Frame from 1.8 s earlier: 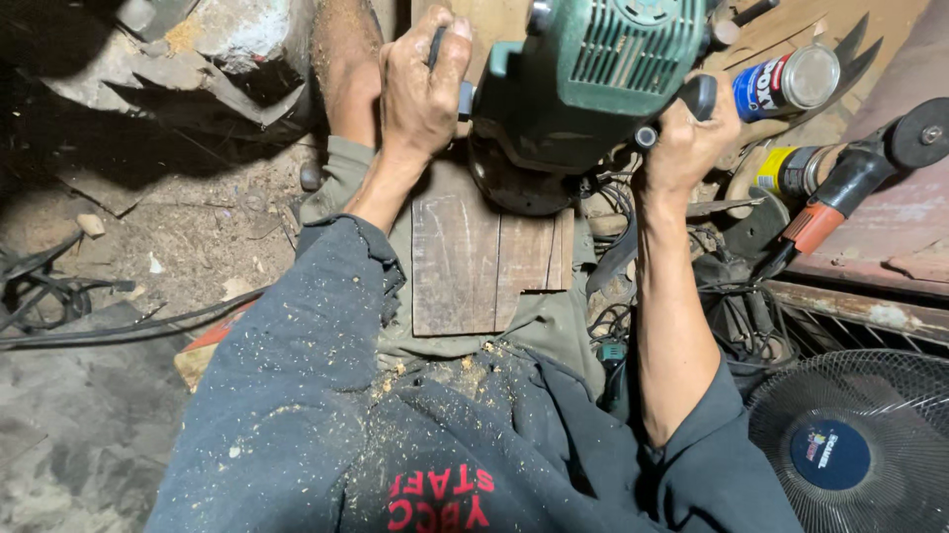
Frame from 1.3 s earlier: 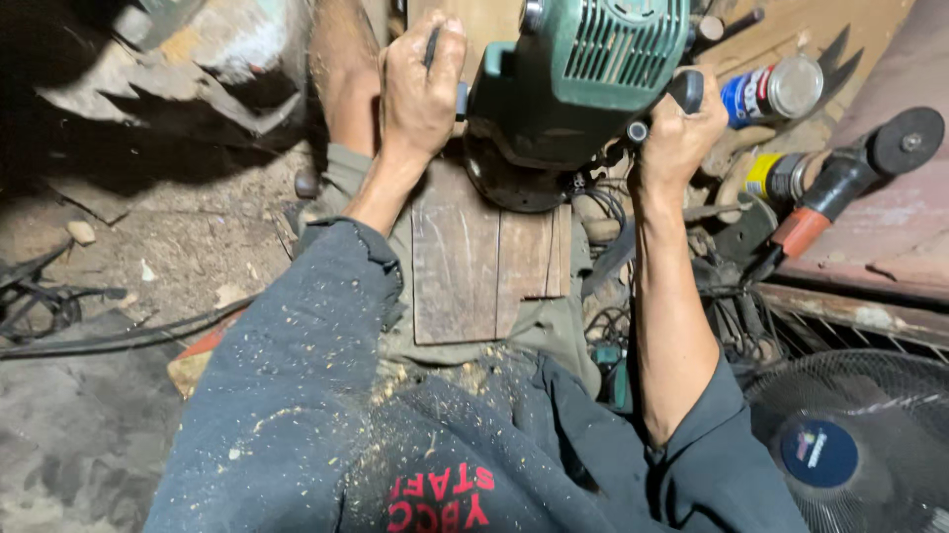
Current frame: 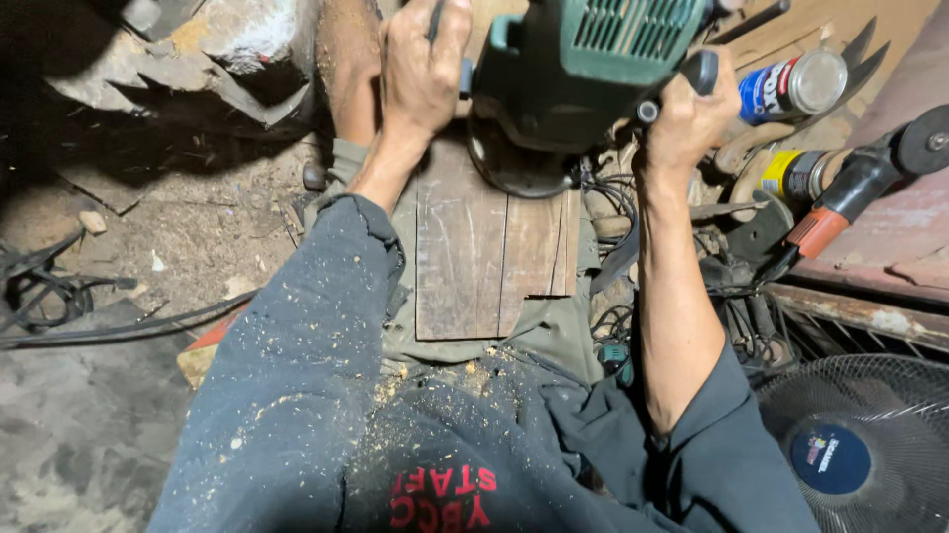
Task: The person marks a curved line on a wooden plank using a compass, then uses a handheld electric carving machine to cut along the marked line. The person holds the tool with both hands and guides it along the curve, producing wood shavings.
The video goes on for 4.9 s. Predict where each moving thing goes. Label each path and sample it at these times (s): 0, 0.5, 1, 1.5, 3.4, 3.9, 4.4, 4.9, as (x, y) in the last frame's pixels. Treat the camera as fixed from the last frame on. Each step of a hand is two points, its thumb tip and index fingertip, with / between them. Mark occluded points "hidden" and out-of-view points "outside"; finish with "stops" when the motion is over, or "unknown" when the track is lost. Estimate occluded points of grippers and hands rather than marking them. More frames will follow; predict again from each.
green electric wood router: (571, 74) (565, 77) (576, 118) (571, 98) (567, 108) (568, 100) (563, 99) (577, 122)
left hand: (456, 11)/(457, 21) (451, 2)/(454, 17) (456, 67)/(455, 89) (458, 24)/(460, 33) (455, 41)/(462, 46) unknown
right hand: (679, 80)/(679, 78) (676, 74)/(674, 75) (672, 111)/(672, 120) (679, 93)/(678, 91) (673, 98)/(675, 103) (677, 78)/(685, 84) (675, 78)/(672, 76) (675, 109)/(671, 108)

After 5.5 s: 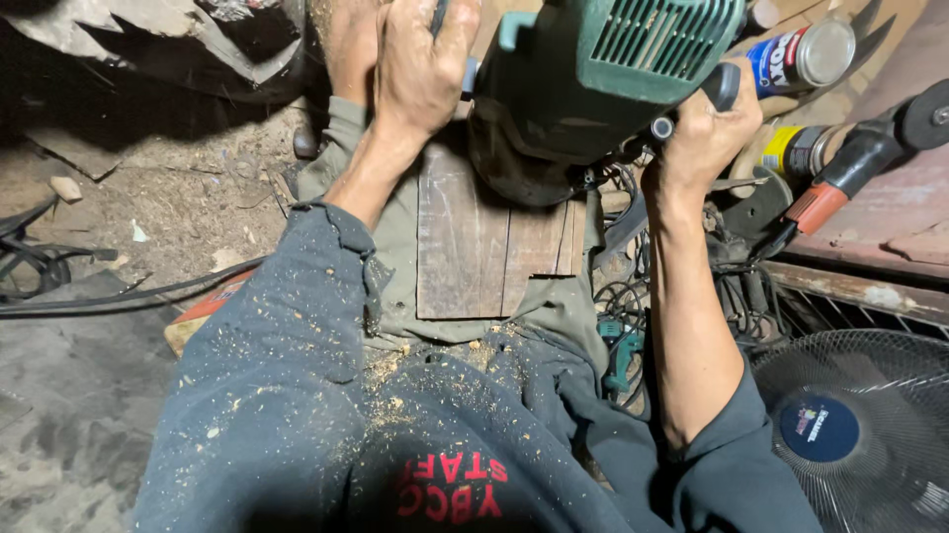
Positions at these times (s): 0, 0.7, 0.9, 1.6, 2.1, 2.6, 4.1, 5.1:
green electric wood router: (590, 86) (585, 79) (584, 86) (588, 50) (590, 39) (581, 41) (604, 30) (612, 45)
left hand: outside/(466, 1) outside/(460, 22) outside/(460, 16) outside outside outside outside outside
right hand: (699, 76)/(696, 81) (698, 85)/(699, 92) (698, 77)/(698, 86) (696, 68)/(696, 72) (697, 67)/(696, 71) (693, 61)/(697, 62) (719, 37)/(720, 49) (722, 43)/(718, 55)

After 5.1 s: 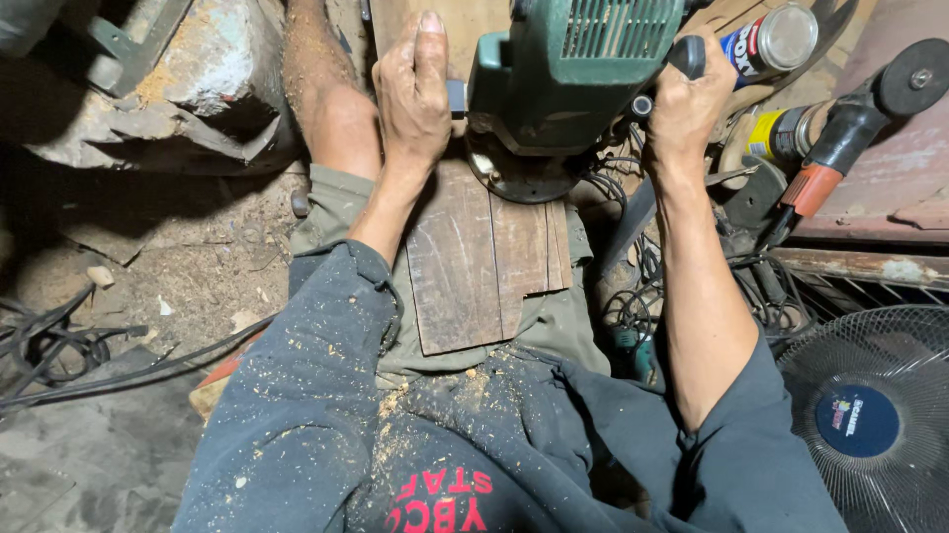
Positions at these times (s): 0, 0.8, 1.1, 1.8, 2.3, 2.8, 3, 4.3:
green electric wood router: (569, 77) (560, 88) (567, 94) (558, 98) (572, 100) (562, 103) (564, 103) (550, 97)
left hand: (428, 27)/(446, 27) (420, 36)/(429, 56) (421, 42)/(425, 64) (419, 42)/(427, 68) (436, 51)/(437, 77) (427, 53)/(436, 82) (429, 55)/(438, 83) (424, 38)/(435, 63)
right hand: (673, 55)/(672, 66) (664, 69)/(671, 84) (661, 72)/(667, 80) (660, 100)/(668, 109) (658, 89)/(667, 100) (651, 84)/(663, 103) (653, 89)/(662, 105) (650, 88)/(656, 95)

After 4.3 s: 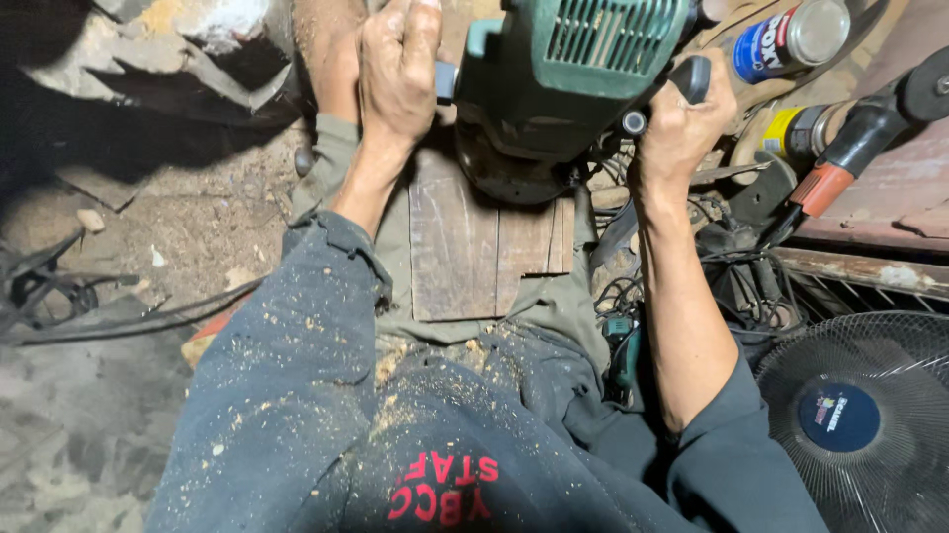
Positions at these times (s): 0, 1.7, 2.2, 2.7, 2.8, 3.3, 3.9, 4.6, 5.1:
green electric wood router: (560, 83) (563, 37) (566, 48) (566, 41) (567, 43) (569, 40) (569, 44) (568, 49) (576, 61)
left hand: (427, 7)/(439, 37) outside unknown
right hand: (670, 80)/(675, 88) (692, 4)/outside (694, 1)/(696, 10) (700, 2)/(696, 17) (691, 13)/(686, 16) (695, 7)/(685, 17) (696, 23)/(691, 33) (694, 28)/(688, 35) (694, 35)/(689, 42)

